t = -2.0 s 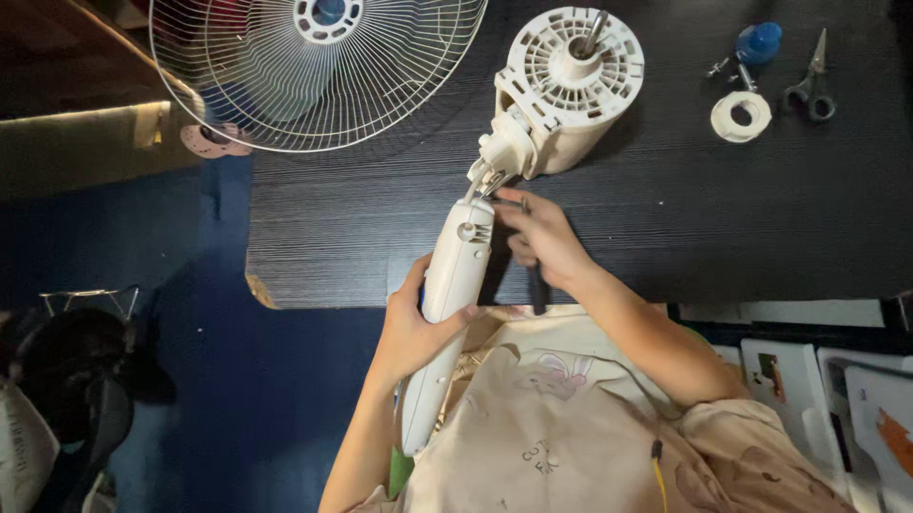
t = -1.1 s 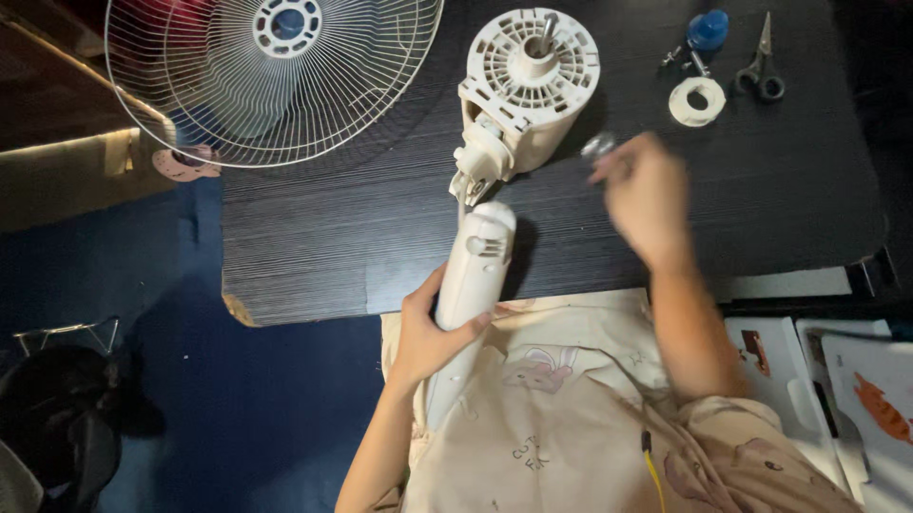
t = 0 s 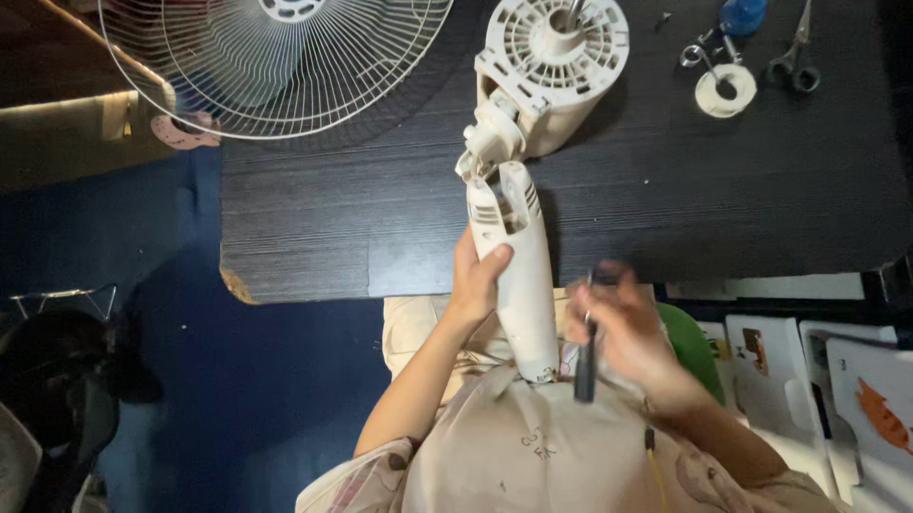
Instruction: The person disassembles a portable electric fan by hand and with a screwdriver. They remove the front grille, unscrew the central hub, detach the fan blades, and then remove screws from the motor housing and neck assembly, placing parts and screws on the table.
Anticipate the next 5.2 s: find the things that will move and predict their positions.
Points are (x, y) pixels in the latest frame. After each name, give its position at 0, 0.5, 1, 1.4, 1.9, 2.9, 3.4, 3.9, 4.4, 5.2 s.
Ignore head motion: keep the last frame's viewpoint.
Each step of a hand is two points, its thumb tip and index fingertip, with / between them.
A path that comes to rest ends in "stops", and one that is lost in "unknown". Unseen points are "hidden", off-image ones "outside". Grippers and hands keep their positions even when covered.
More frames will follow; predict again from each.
black-handled screwdriver: (586, 349) (569, 384) (609, 212) (626, 199) (619, 214) (589, 229) (580, 198) (575, 204) (569, 210) (564, 211)
left hand: (507, 247)/(514, 212) (471, 206)/(512, 203) (505, 195)/(509, 156) (518, 200)/(522, 158) stops
right hand: (581, 295)/(585, 271) (587, 390)/(554, 360) (621, 233)/(609, 185) (623, 202)/(584, 185) (578, 208)/(578, 202) (538, 229)/(561, 202) (559, 244)/(601, 214) (590, 250)/(594, 252) (573, 247)/(608, 215) (560, 267)/(576, 252)

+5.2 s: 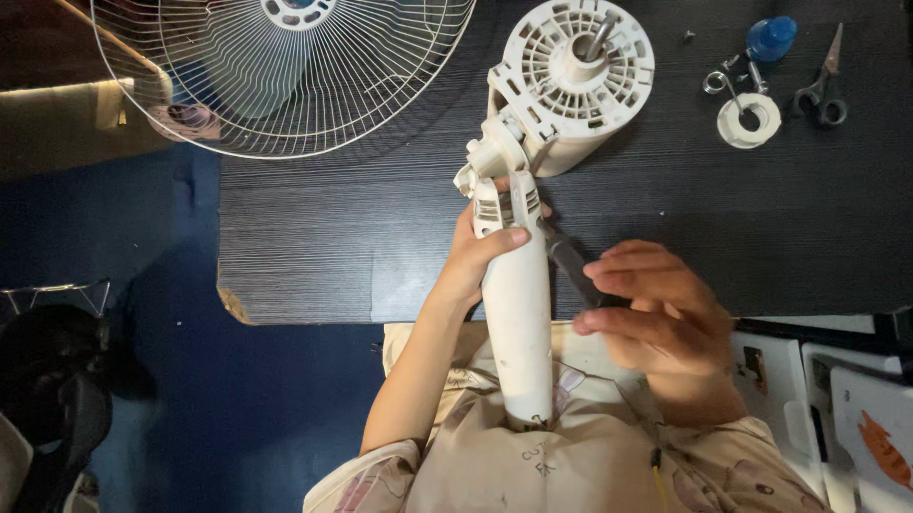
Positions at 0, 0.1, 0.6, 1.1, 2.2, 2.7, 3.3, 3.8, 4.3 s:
black-handled screwdriver: (573, 265) (565, 258) (585, 249) (571, 254) (581, 278) (578, 272) (581, 260) (577, 277) (619, 310)
right hand: (567, 324)/(585, 313) (581, 325)/(587, 316) (616, 291)/(616, 288) (605, 347)/(600, 311) (592, 352)/(602, 332) (590, 343)/(606, 332) (585, 334)/(606, 318) (566, 330)/(592, 325) (623, 327)/(667, 350)

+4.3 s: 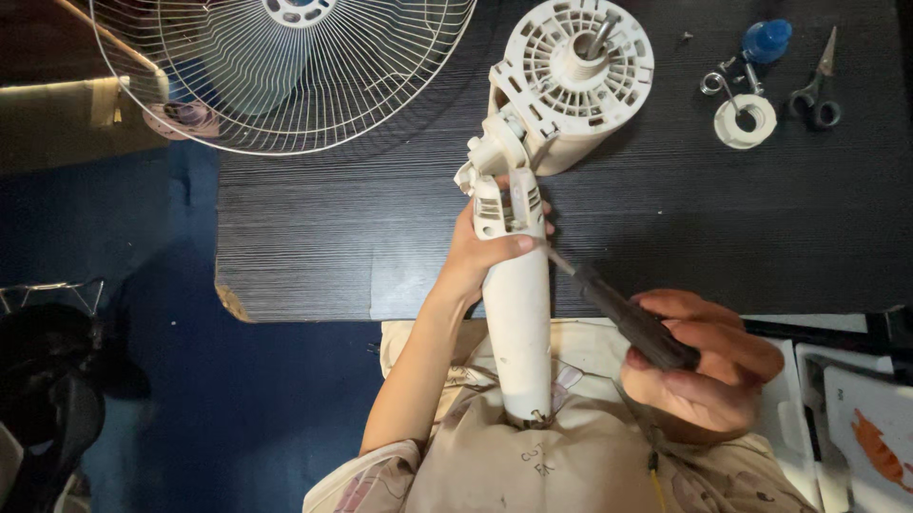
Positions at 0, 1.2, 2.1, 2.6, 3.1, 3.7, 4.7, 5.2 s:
black-handled screwdriver: (621, 311) (514, 266) (506, 265) (516, 270) (518, 277) (526, 294) (536, 286) (527, 294)
right hand: (624, 328)/(669, 350) (534, 306)/(547, 311) (531, 308)/(520, 301) (541, 314)/(529, 317) (539, 323)/(538, 323) (525, 363)/(533, 351) (547, 352)/(558, 345) (539, 361)/(549, 350)

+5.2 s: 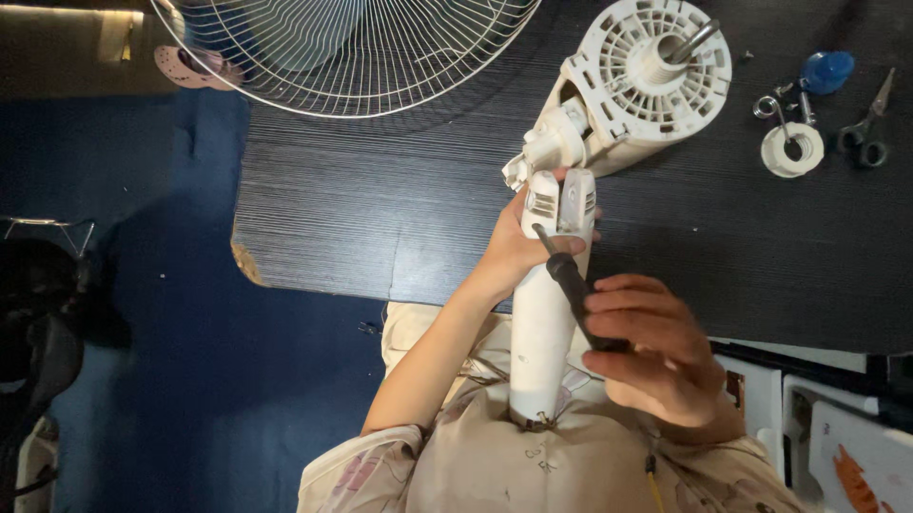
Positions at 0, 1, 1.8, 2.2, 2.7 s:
white plastic fan neck column: (544, 301) (540, 297) (535, 278) stops
black-handled screwdriver: (573, 288) (573, 287) (738, 260) (682, 157) (673, 173)
left hand: (578, 247)/(568, 171) (574, 240)/(537, 138) (556, 275)/(559, 240) (550, 278)/(556, 243) (562, 272)/(550, 231)
right hand: (576, 356)/(592, 346) (570, 335)/(590, 345) (720, 254)/(724, 238) (639, 204)/(607, 171) (621, 188)/(601, 161)

